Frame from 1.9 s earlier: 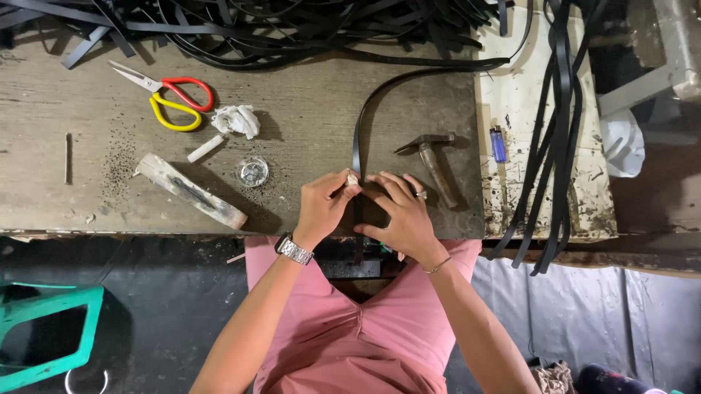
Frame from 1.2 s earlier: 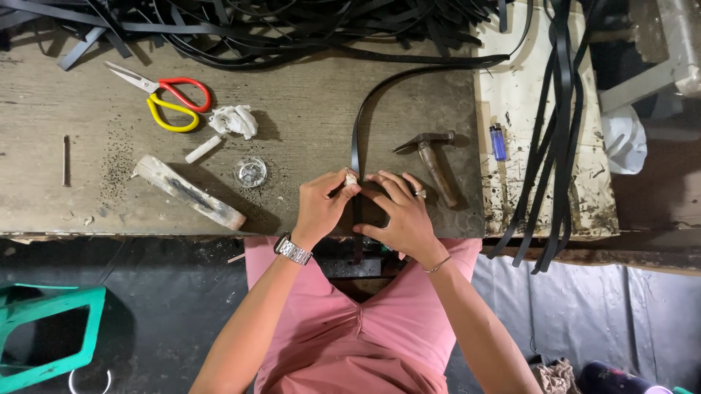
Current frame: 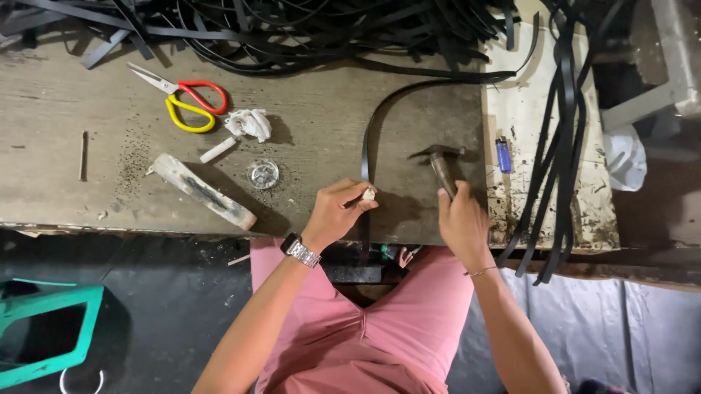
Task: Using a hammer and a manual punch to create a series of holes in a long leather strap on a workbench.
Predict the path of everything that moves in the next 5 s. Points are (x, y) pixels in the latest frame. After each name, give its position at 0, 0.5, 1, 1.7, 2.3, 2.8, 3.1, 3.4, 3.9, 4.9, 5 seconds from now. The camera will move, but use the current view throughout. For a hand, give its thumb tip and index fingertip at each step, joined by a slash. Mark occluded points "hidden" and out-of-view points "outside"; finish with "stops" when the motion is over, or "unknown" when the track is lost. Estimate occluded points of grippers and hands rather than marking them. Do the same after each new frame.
wooden-handled hammer: (442, 173) (403, 204) (415, 197) (436, 180) (436, 180) (436, 180) (436, 180) (436, 180) (436, 180) (439, 193) (429, 203)
metal punch with white wrapping: (369, 194) (370, 198) (370, 197) (370, 196) (361, 187) (352, 183) (359, 185) (360, 186) (362, 188) (370, 198) (370, 198)
long black leather strap: (396, 93) (397, 94) (396, 94) (398, 94) (400, 92) (402, 105) stops
left hand: (378, 201)/(373, 189) (376, 205)/(375, 191) (377, 203)/(373, 192) (377, 201)/(376, 187) (369, 192)/(368, 185) (359, 185)/(354, 175) (368, 190)/(361, 176) (369, 194)/(363, 179) (370, 194)/(365, 181) (374, 203)/(373, 188) (375, 204)/(373, 191)
right hand: (438, 193)/(452, 186) (408, 232)/(430, 239) (420, 227)/(437, 237) (407, 241)/(403, 244) (361, 224)/(370, 200) (357, 246)/(366, 197) (356, 246)/(366, 199) (358, 248)/(368, 201) (358, 246)/(370, 202) (432, 212)/(438, 216) (422, 223)/(433, 222)

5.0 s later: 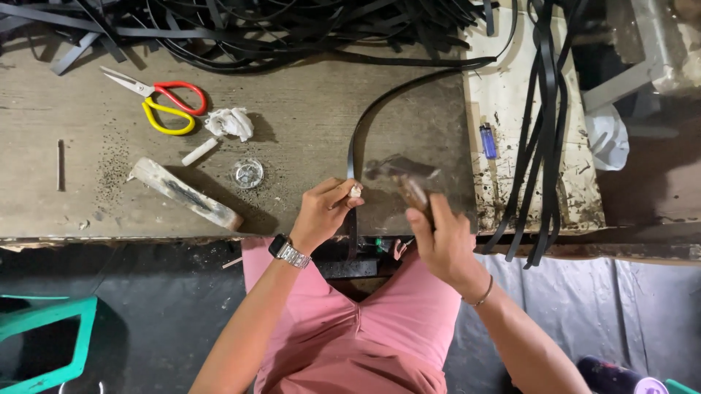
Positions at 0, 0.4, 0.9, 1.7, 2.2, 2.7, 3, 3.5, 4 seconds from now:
wooden-handled hammer: (413, 193) (438, 200) (417, 172) stops
metal punch with white wrapping: (356, 192) (355, 195) (354, 193) (325, 174) (331, 210) (369, 233) (378, 237) (381, 235) (382, 193)
left hand: (361, 197)/(359, 184) (363, 199)/(361, 186) (363, 198)/(361, 185) (326, 173)/(329, 166) (342, 223)/(340, 210) (370, 272)/(378, 251) (356, 272)/(367, 247) (341, 253)/(343, 248) (354, 251)/(352, 260)
right hand: (408, 213)/(420, 212) (400, 223)/(408, 211) (416, 185)/(426, 173) (354, 218)/(360, 188) (378, 235)/(375, 222) (365, 270)/(359, 270) (384, 257)/(374, 249) (395, 255)/(381, 269) (389, 208)/(400, 200)

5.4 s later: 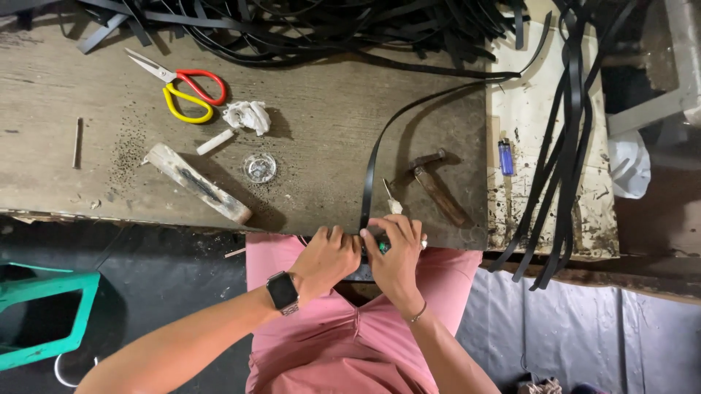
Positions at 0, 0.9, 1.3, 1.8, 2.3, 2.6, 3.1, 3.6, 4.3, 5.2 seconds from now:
long black leather strap: (403, 109) (409, 85) (411, 87) (411, 95) (394, 128) (375, 140) (313, 117) (234, 82) outside hidden
left hand: (342, 248)/(345, 251) (374, 203)/(372, 198) (376, 220)/(379, 210) (380, 228)/(375, 233) (378, 165)/(399, 170) (376, 137)/(386, 162) (318, 124)/(326, 123) (231, 80)/(224, 77) outside (501, 216)/(511, 218)
right hand: (364, 232)/(370, 224) (402, 201)/(400, 203) (407, 193)/(403, 196) (386, 195)/(373, 172) (411, 232)/(394, 238) (473, 246)/(465, 243) (513, 171)/(516, 174) (503, 104)/(504, 115) outside (513, 214)/(518, 224)

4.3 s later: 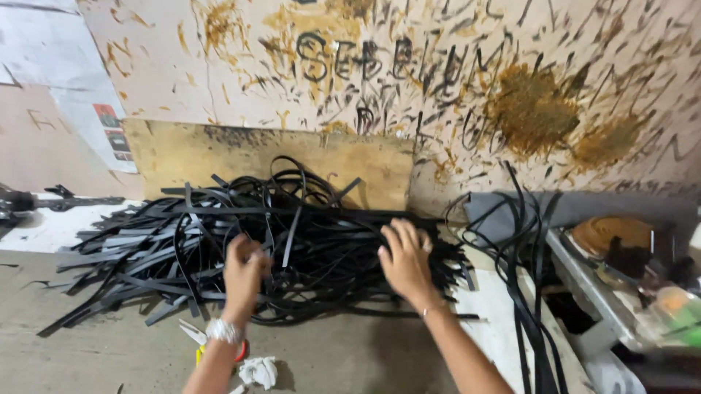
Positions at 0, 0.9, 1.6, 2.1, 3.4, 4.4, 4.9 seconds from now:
long black leather strap: hidden (495, 297) (518, 331) (412, 314) (377, 328) (370, 324) (371, 323)
left hand: (262, 254)/(246, 237) outside outside outside outside outside outside
right hand: (382, 249)/(383, 229) outside outside (410, 330)/(402, 324) outside outside outside

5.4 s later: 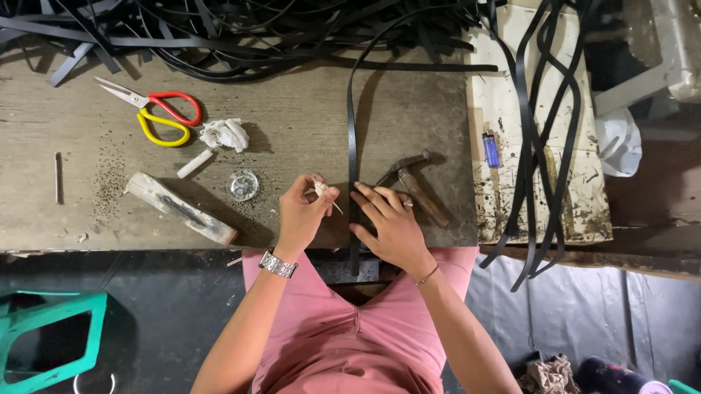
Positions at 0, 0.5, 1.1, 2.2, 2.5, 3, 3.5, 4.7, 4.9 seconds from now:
wooden-handled hammer: (414, 186) (414, 186) (414, 186) (414, 186) (414, 186) (414, 186) (414, 186) (422, 197) (404, 218)
metal punch with white wrapping: (323, 192) (323, 187) (332, 185) (339, 185) (340, 185) (339, 185) (340, 185) (351, 203) (353, 203)
left hand: (335, 189)/(327, 184) (323, 186)/(331, 176) (335, 186)/(337, 179) (340, 187)/(341, 181) (341, 187)/(341, 179) (341, 187)/(342, 179) (341, 188)/(342, 181) (361, 209)/(359, 193) (359, 211)/(359, 194)
right hand: (350, 226)/(350, 195) (349, 225)/(349, 196) (349, 223)/(350, 188) (349, 231)/(349, 191) (349, 232)/(350, 191) (350, 232)/(350, 190) (349, 231)/(349, 190) (413, 211)/(419, 219) (398, 236)/(407, 238)

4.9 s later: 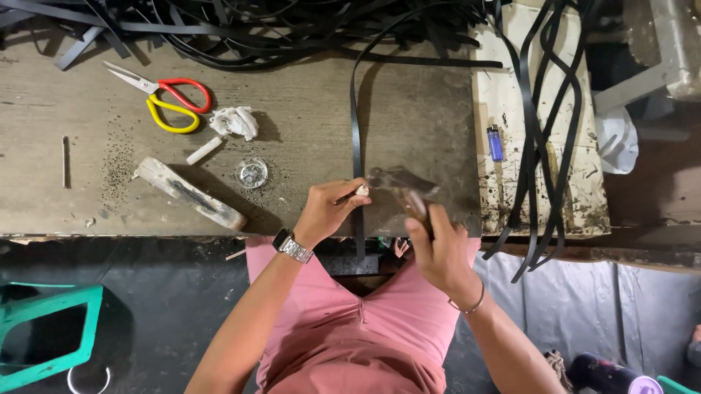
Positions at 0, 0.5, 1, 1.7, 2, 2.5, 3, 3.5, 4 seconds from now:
wooden-handled hammer: (414, 204) (392, 201) (422, 171) (421, 169) (421, 169) (421, 169) (421, 169) (421, 169) (430, 172)
metal punch with white wrapping: (363, 190) (362, 192) (362, 191) (346, 175) (350, 175) (352, 176) (353, 178) (360, 183) (363, 188)
left hand: (367, 199)/(367, 183) (366, 201)/(365, 183) (368, 197)/(367, 180) (351, 178)/(350, 169) (356, 179)/(352, 166) (358, 181)/(353, 166) (360, 181)/(354, 166) (368, 190)/(364, 175) (366, 193)/(366, 178)
right hand: (407, 222)/(415, 225) (394, 230)/(408, 215) (420, 185)/(433, 173) (357, 219)/(370, 198) (357, 220)/(369, 198) (359, 220)/(367, 196) (360, 221)/(362, 192) (381, 202)/(382, 184) (424, 189)/(428, 193)

